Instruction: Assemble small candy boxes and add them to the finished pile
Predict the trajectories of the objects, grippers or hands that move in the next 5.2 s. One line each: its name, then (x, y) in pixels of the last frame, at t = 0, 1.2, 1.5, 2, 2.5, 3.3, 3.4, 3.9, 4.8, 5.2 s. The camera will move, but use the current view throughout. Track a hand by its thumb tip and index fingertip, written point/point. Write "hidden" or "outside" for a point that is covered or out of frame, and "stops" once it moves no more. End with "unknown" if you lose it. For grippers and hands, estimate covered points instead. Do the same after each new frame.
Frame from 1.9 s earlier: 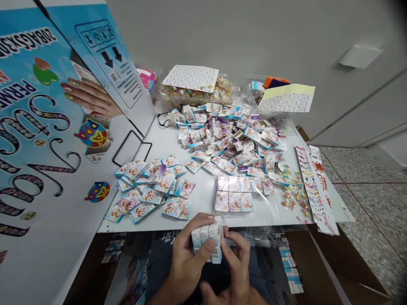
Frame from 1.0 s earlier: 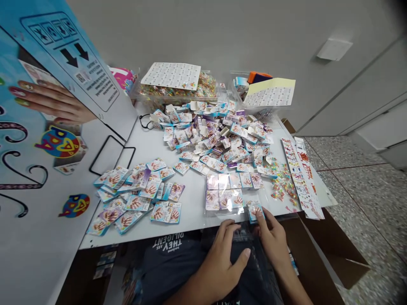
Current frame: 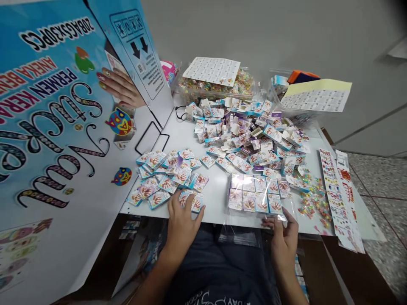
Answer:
stack of small candy boxes: (191, 201) (220, 230) (231, 229) (234, 235) (236, 246) (243, 269) (243, 271) (257, 275) (260, 260) (286, 234)
left hand: (201, 206)/(195, 194) (206, 216)/(225, 215) (216, 211)/(230, 213) (233, 226)/(235, 221) (233, 241)/(242, 223) (251, 294)/(255, 238) (250, 299)/(255, 238) (257, 290)/(261, 241) (251, 239)/(259, 236) (275, 269)/(277, 251)
right hand: (277, 216)/(283, 207) (222, 253)/(236, 235) (233, 247)/(246, 223) (242, 257)/(249, 233) (241, 256)/(237, 243) outside/(259, 263) (249, 303)/(254, 244) (252, 292)/(250, 249) (259, 270)/(266, 245) (287, 233)/(291, 230)

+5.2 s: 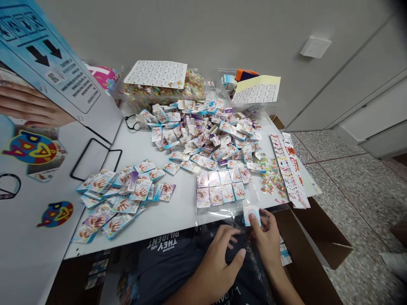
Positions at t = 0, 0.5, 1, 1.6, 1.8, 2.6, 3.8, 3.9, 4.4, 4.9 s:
stack of small candy boxes: (252, 215) (253, 207) (258, 204) (255, 205) (255, 202) (254, 198) (253, 193) (251, 190) stops
left hand: (243, 251)/(244, 234) (253, 234)/(250, 206) (254, 229)/(255, 202) (253, 228)/(249, 198) (252, 229)/(253, 199) (253, 227)/(250, 205) (256, 216)/(262, 202) (254, 216)/(260, 200) (256, 215)/(259, 205) (199, 240)/(196, 248)
right hand: (251, 214)/(257, 211) (258, 204)/(257, 207) (259, 206)/(257, 203) (255, 210)/(256, 215) (255, 211)/(256, 225) (259, 199)/(261, 215) (259, 222)/(259, 234) (257, 223)/(257, 235) (259, 221)/(258, 234) (229, 248)/(224, 249)

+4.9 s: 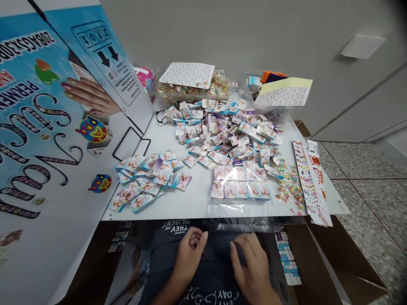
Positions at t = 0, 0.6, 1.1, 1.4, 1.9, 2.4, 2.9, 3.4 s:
left hand: (207, 231)/(204, 238) (206, 224)/(210, 236) (205, 229)/(213, 230) (200, 229)/(207, 226) (204, 217)/(213, 223) (209, 217)/(219, 217) (206, 223)/(211, 224) (207, 220)/(211, 223)
right hand: (235, 245)/(231, 245) (211, 227)/(207, 231) (212, 229)/(207, 232) (210, 229)/(206, 233) (215, 224)/(213, 231) (221, 226)/(216, 225) (210, 227)/(209, 226) (212, 225)/(213, 230)

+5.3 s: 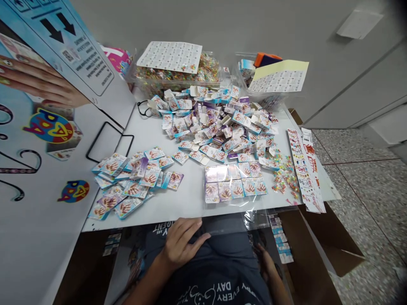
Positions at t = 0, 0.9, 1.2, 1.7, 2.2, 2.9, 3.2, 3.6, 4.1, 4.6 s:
stack of small candy boxes: (249, 187) (249, 187) (249, 187) (248, 193) (245, 195) (236, 184) (236, 183) (238, 184) (241, 201) (241, 201)
stack of small candy boxes: (261, 186) (261, 186) (261, 186) (259, 193) (257, 195) (248, 185) (248, 185) (250, 185) (253, 201) (253, 199)
clear plastic bag of candy boxes: (235, 184) (234, 184) (234, 183) (230, 188) (229, 190) (224, 177) (223, 176) (225, 177) (226, 194) (227, 195)
left hand: (203, 231)/(201, 223) (207, 212)/(215, 206) (207, 216)/(215, 217) (197, 218)/(204, 217) (193, 208)/(201, 212) (192, 182)/(195, 186) (191, 179)/(191, 185) (192, 178)/(189, 190) (197, 192)/(191, 196) (194, 195)/(195, 196)
right hand: (248, 246)/(246, 249) (271, 224)/(273, 232) (277, 208)/(267, 202) (273, 214)/(266, 208) (269, 203)/(264, 203) (258, 184)/(253, 188) (257, 180)/(252, 189) (257, 178)/(257, 191) (258, 189)/(261, 198) (258, 190)/(256, 191)

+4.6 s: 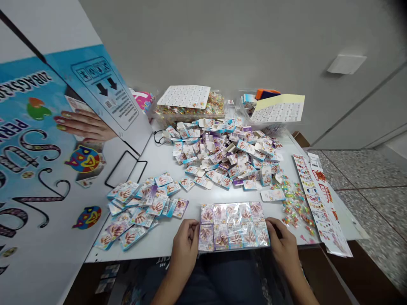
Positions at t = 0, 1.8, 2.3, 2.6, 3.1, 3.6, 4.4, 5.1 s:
stack of small candy boxes: (249, 235) (246, 221) (246, 221) hidden hidden hidden hidden hidden
stack of small candy boxes: (262, 233) (259, 220) (259, 220) hidden hidden hidden hidden hidden
clear plastic bag of candy boxes: (233, 226) (230, 214) stops
yellow-backed label sheet: (279, 108) (275, 108) (309, 68) (272, 162) (241, 218) (219, 290) (213, 287) (218, 304)
small white label sticker: hidden hidden hidden hidden hidden (169, 240) (181, 259) (238, 229)
right hand: (268, 222)/(265, 222) (297, 113)/(298, 121) (327, 98)/(319, 106) (329, 189)/(330, 180) (315, 265)/(306, 227) unknown

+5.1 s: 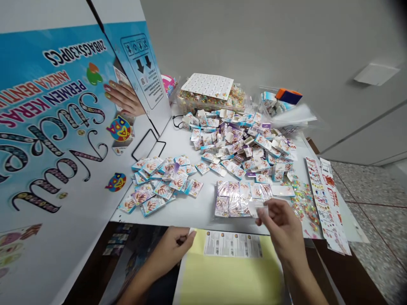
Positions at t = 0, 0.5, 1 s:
yellow-backed label sheet: (230, 269) (234, 261) (232, 262)
small white label sticker: (256, 209) (248, 198) (246, 198)
right hand: (258, 210)/(263, 206) (246, 191)/(253, 183) (246, 193)/(251, 185)

